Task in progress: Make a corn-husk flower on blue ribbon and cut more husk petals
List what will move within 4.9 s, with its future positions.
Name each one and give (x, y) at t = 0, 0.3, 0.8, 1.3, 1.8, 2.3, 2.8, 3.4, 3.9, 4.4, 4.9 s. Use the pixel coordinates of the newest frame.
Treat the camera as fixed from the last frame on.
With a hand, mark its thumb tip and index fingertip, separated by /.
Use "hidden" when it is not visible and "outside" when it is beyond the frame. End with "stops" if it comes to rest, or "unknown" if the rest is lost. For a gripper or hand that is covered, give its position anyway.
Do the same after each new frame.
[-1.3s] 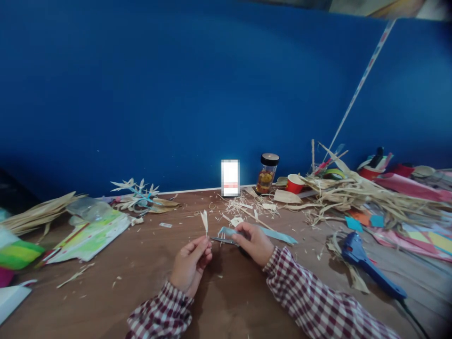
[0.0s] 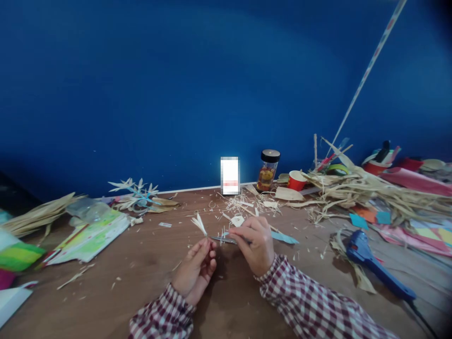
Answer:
corn-husk flower on a thin stem: (202, 228) (207, 229) (214, 231) (223, 235) (227, 238) (226, 239) (226, 238) (226, 237) (225, 237) (225, 236) (229, 235)
light blue ribbon: (271, 234) (274, 235) (257, 230) (259, 230) (259, 231) (257, 231) (258, 231) (257, 230) (257, 230) (256, 231) (260, 233)
left hand: (211, 243)/(210, 242) (213, 247)/(212, 243) (219, 247)/(216, 246) (224, 252)/(222, 255) (225, 251)/(223, 255) (225, 251)/(224, 254) (225, 251)/(224, 255) (224, 251)/(224, 245) stops
right hand: (234, 233)/(229, 231) (233, 247)/(223, 248) (225, 248)/(225, 250) (232, 235)/(229, 242) (231, 238)/(230, 247) (229, 240)/(226, 247) (229, 241)/(229, 251) (228, 241)/(227, 250) (228, 241)/(227, 250) (227, 243)/(227, 247) (229, 238)/(233, 228)

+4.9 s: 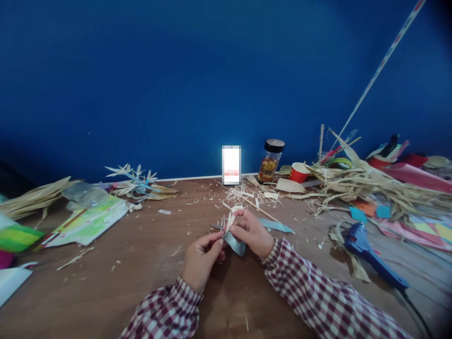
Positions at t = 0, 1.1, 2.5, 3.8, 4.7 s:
left hand: (224, 240)/(223, 232) (224, 238)/(225, 250) (220, 239)/(224, 238) (223, 238)/(222, 237) (221, 240)/(224, 233)
right hand: (230, 226)/(234, 217) (227, 235)/(225, 220) (225, 239)/(222, 243) (225, 236)/(223, 239) (225, 233)/(220, 237)

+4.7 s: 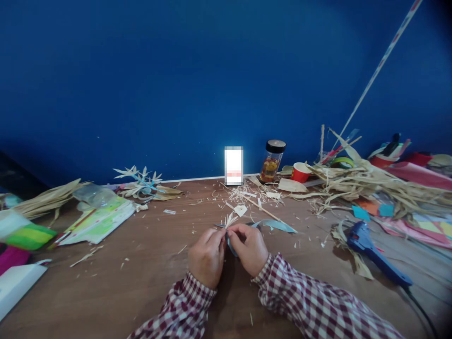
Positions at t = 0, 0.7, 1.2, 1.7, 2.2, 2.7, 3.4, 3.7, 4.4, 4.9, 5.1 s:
left hand: (225, 238)/(228, 231) (227, 238)/(233, 226) (226, 236)/(226, 232) (226, 236)/(225, 234) (225, 236)/(226, 235) (224, 235)/(226, 235) (230, 237)/(231, 241) (229, 235)/(230, 242) (224, 237)/(228, 237) (224, 238)/(229, 233) (224, 239)/(229, 231)

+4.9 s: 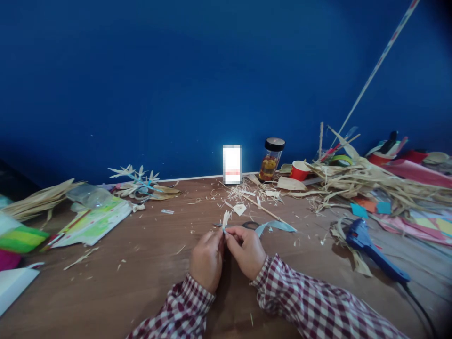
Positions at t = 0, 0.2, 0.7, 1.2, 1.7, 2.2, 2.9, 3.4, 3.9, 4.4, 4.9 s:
corn-husk flower on a thin stem: (225, 222) (225, 222) (221, 225) (221, 225) (220, 224) (216, 226) (179, 242) (181, 247) (189, 248) (199, 243) (201, 246)
light blue ribbon: (260, 229) (260, 229) (259, 230) (259, 227) (259, 226) (259, 226) (243, 245) (246, 265) (251, 269) (266, 268) (269, 269)
left hand: (223, 238)/(228, 232) (224, 239)/(228, 231) (222, 235)/(222, 232) (222, 233)/(223, 232) (223, 234)/(221, 234) (221, 235)/(219, 239) (184, 251)/(182, 253) (186, 254)/(184, 256) (191, 255)/(190, 257) (196, 251)/(197, 254) (198, 254)/(199, 255)
right hand: (226, 235)/(221, 236) (228, 234)/(222, 236) (226, 236)/(221, 238) (228, 237)/(226, 241) (229, 235)/(228, 239) (228, 238)/(229, 243) (274, 239)/(277, 247) (280, 271)/(285, 277) (254, 280)/(242, 256) (212, 308)/(206, 266) (218, 306)/(209, 268)

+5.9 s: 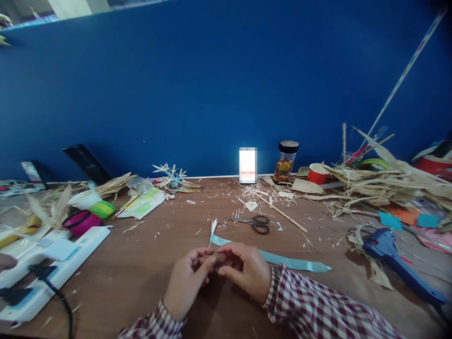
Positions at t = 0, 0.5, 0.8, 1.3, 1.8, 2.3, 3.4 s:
left hand: (214, 255)/(213, 252) (220, 263)/(218, 262) (220, 266)/(216, 260) (221, 268)/(218, 263) (217, 270)/(215, 262) (203, 261)/(207, 255) (208, 235)/(209, 238)
right hand: (221, 270)/(217, 255) (222, 267)/(217, 272) (221, 270)/(217, 274) (221, 268)/(219, 273) (224, 272)/(220, 278) (225, 264)/(227, 281) (217, 287)/(213, 284)

